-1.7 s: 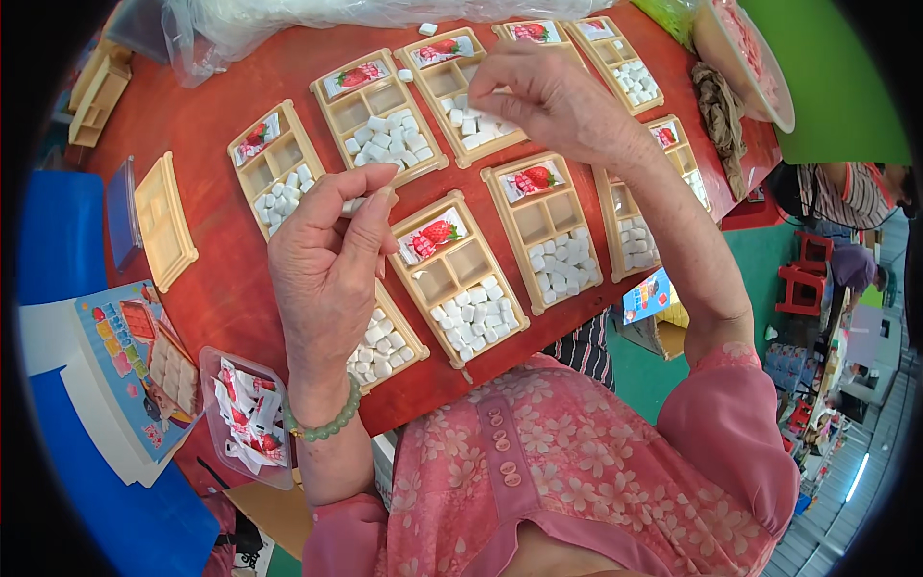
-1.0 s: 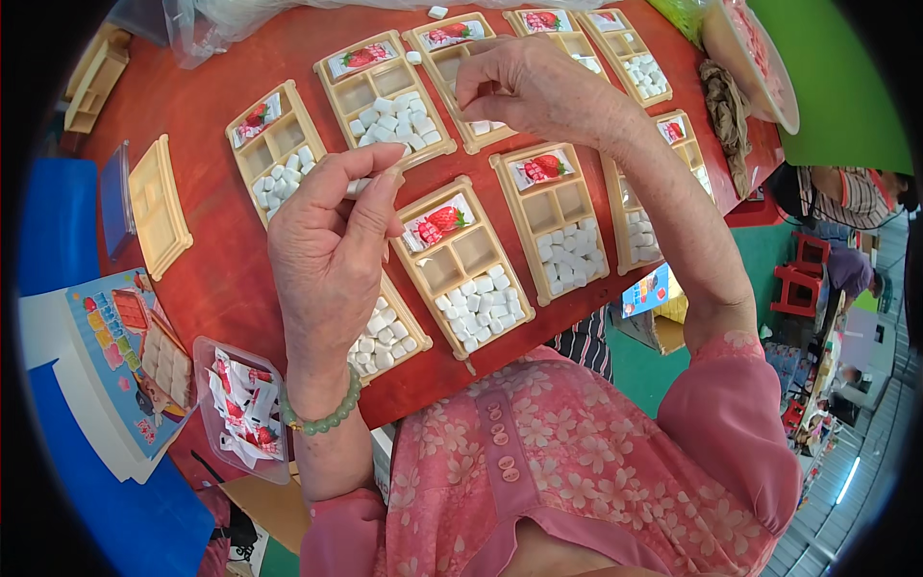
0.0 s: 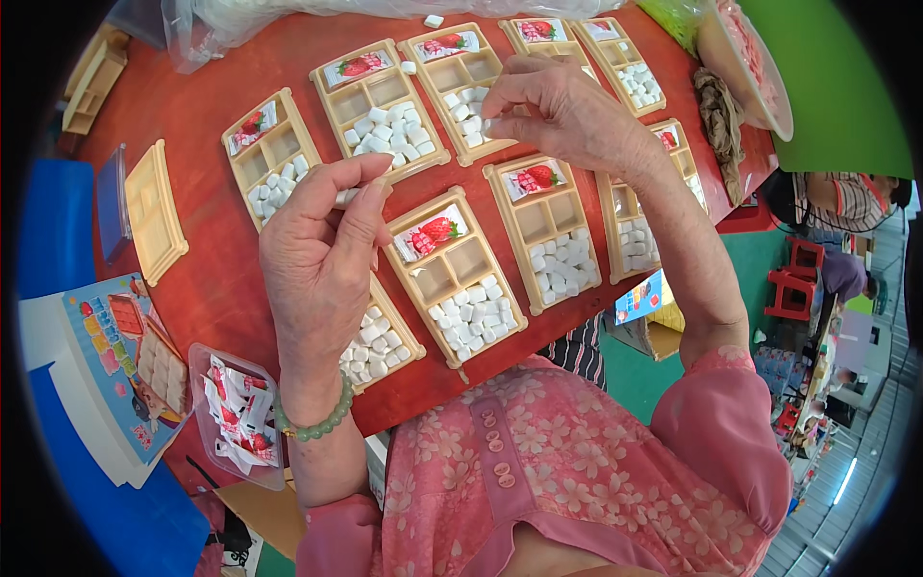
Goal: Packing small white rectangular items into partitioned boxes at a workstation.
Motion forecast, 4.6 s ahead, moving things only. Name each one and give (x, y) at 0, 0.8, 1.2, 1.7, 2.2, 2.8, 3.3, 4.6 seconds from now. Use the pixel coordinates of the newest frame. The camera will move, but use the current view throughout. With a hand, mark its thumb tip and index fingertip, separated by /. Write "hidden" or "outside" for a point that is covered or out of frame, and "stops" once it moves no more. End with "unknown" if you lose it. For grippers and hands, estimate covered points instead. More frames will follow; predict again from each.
handful of white marshmallows: (346, 196) hidden hidden (389, 189) hidden hidden hidden hidden
white marshmallow: (487, 127) (527, 112) (527, 115) (537, 95) (529, 109) (538, 104) (546, 100) hidden
left hand: (378, 186)/(388, 164) (370, 185)/(393, 167) (368, 185)/(391, 167) (425, 182)/(432, 165) (469, 124)/(474, 92) (471, 118)/(466, 98) (473, 116)/(468, 90) (473, 137)/(467, 126)
right hand: (494, 125)/(494, 117) (516, 122)/(514, 115) (518, 126)/(515, 121) (512, 108)/(516, 107) (496, 118)/(518, 111) (517, 118)/(514, 116) (515, 117)/(518, 118) (499, 132)/(503, 125)

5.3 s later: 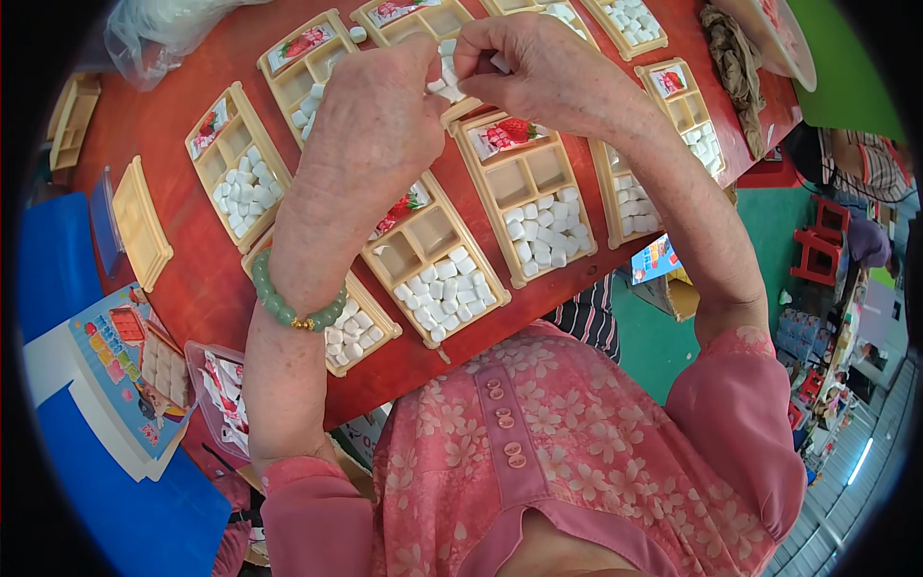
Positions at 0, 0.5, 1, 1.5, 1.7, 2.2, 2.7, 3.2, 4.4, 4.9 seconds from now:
handful of white marshmallows: hidden (408, 96) (340, 214) (385, 249) stops
white marshmallow: (499, 62) (507, 40) (517, 18) (558, 5) hidden hidden hidden (571, 29) hidden (633, 19)
left hand: (432, 89)/(429, 81) (426, 90)/(422, 89) (377, 198)/(389, 177) (418, 248)/(428, 227) (413, 260)/(423, 239) (413, 253)/(428, 231) (413, 252)/(426, 233) (410, 250)/(423, 231) stops
right hand: (477, 82)/(475, 78) (471, 94)/(465, 89) (497, 34)/(475, 34) (550, 12)/(558, 11) (570, 4)/(573, 8) (576, 34)/(552, 7) (569, 34)/(559, 23) (568, 30)/(564, 18) (549, 52)/(541, 42) (589, 11)/(580, 4)

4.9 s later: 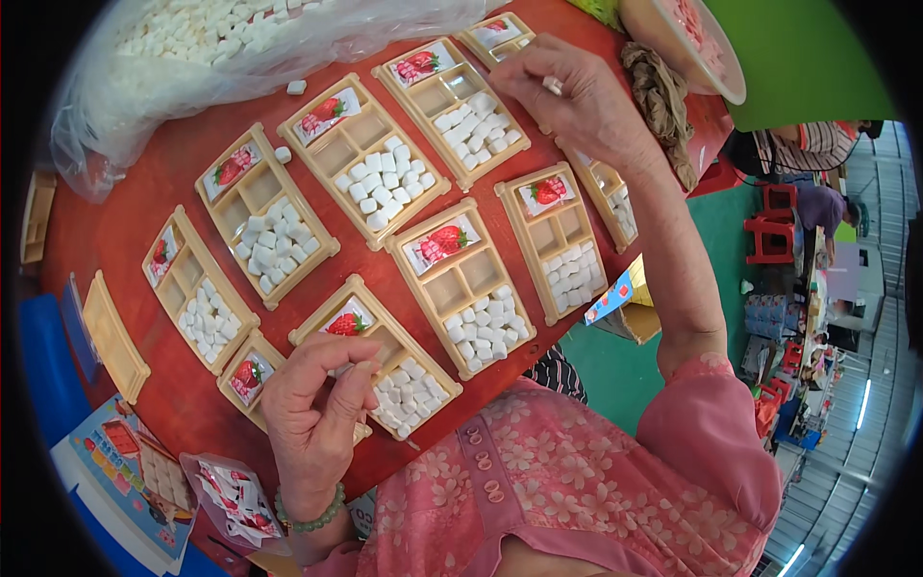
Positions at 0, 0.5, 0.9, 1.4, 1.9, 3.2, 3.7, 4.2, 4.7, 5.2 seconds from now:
right hand: (507, 85)/(497, 78) (497, 110)/(484, 97) (497, 103)/(495, 94) (500, 104)/(495, 104) (506, 114)/(497, 106) (503, 118)/(501, 106) (506, 120)/(506, 110) (434, 289)/(419, 259) (392, 389)/(383, 361) (551, 163)/(554, 149)

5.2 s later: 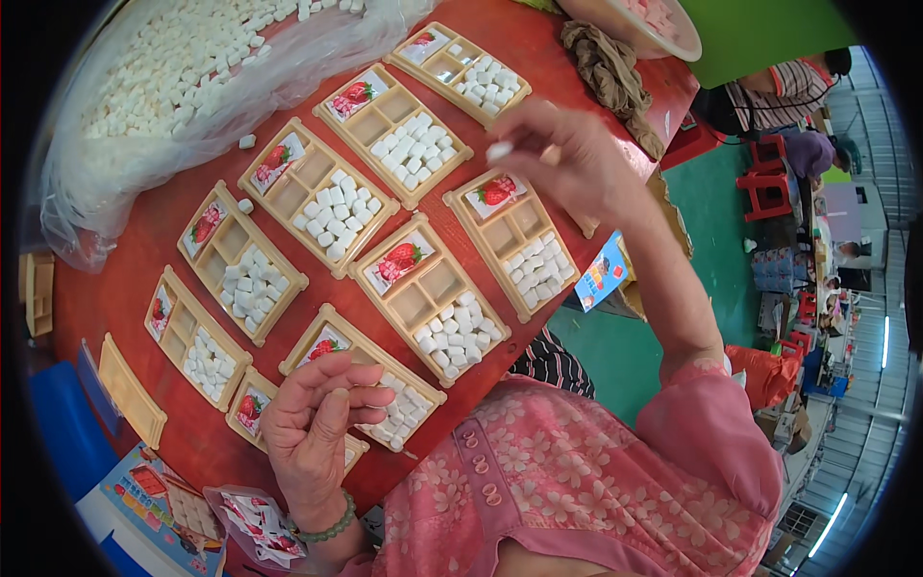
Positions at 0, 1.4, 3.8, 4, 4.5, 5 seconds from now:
left hand: (332, 393)/(338, 351) (326, 391)/(329, 351) (321, 392)/(323, 354) (322, 384)/(325, 349) (288, 380)/(289, 348) (294, 363)/(296, 332)
right hand: (495, 162)/(497, 147) (463, 137)/(456, 130) (421, 265)/(398, 136) (409, 270)/(387, 143) (494, 127)/(489, 68) (496, 143)/(502, 72)

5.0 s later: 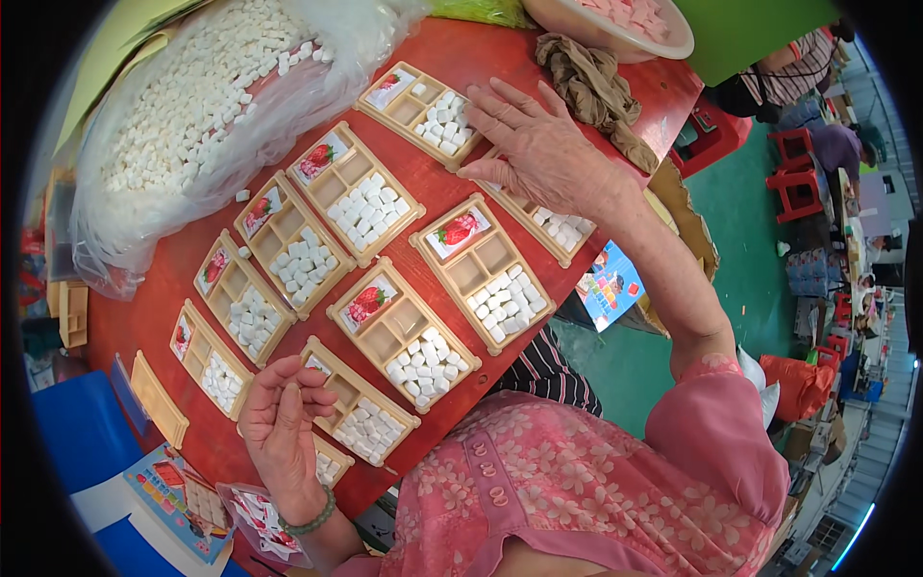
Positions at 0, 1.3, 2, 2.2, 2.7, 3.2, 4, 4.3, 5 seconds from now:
handful of white marshmallows: hidden hidden (317, 366) (329, 366) (384, 278) (482, 118) hidden hidden hidden
left hand: (287, 384)/(291, 358) (296, 393)/(303, 366) (322, 381)/(315, 324) (331, 379)/(329, 317) (339, 384)/(334, 323) (279, 394)/(275, 353) (288, 385)/(289, 351) (290, 382)/(292, 349) (307, 374)/(309, 337)
right hand: (469, 177)/(473, 102) (447, 197)/(445, 107) (373, 386)/(334, 364) (379, 385)/(349, 368) (397, 275)/(389, 264) (487, 118)/(485, 117) (436, 113)/(437, 106) (440, 114)/(440, 106) (450, 108)/(453, 101)

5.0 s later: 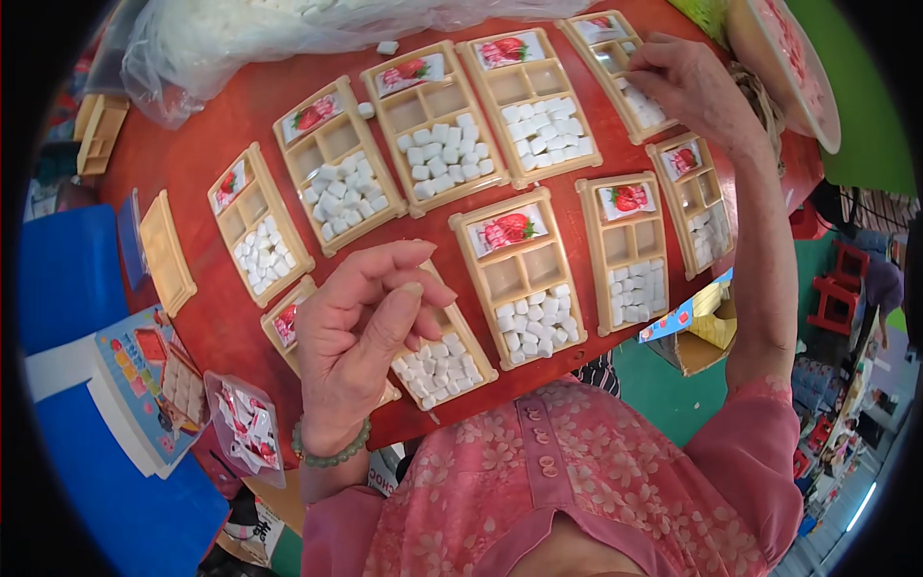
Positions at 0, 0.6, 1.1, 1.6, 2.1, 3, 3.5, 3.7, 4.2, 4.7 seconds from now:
white marshmallow: (366, 110) (366, 110) (347, 116) hidden hidden hidden hidden hidden hidden hidden
white marshmallow: (387, 48) (387, 48) (387, 48) (387, 48) (378, 46) (503, 46) (657, 79) (649, 77) (618, 80) (672, 51)
left hand: (401, 292)/(414, 246) (320, 190)/(316, 165) (338, 120)/(335, 107) (350, 45)/(344, 34) (366, 51)/(351, 50) (439, 37)/(438, 31) (610, 51)/(613, 60) (605, 52)/(609, 62) (583, 64)/(586, 60) (590, 59)/(592, 61)
right hand: (628, 76)/(630, 71) (618, 35)/(617, 26) (597, 42)/(601, 33) (646, 81)/(641, 82) (644, 105)/(648, 104) (650, 112)/(650, 104) (625, 84)/(612, 69) (626, 75)/(611, 69) (613, 82)/(613, 74) (675, 36)/(645, 23)

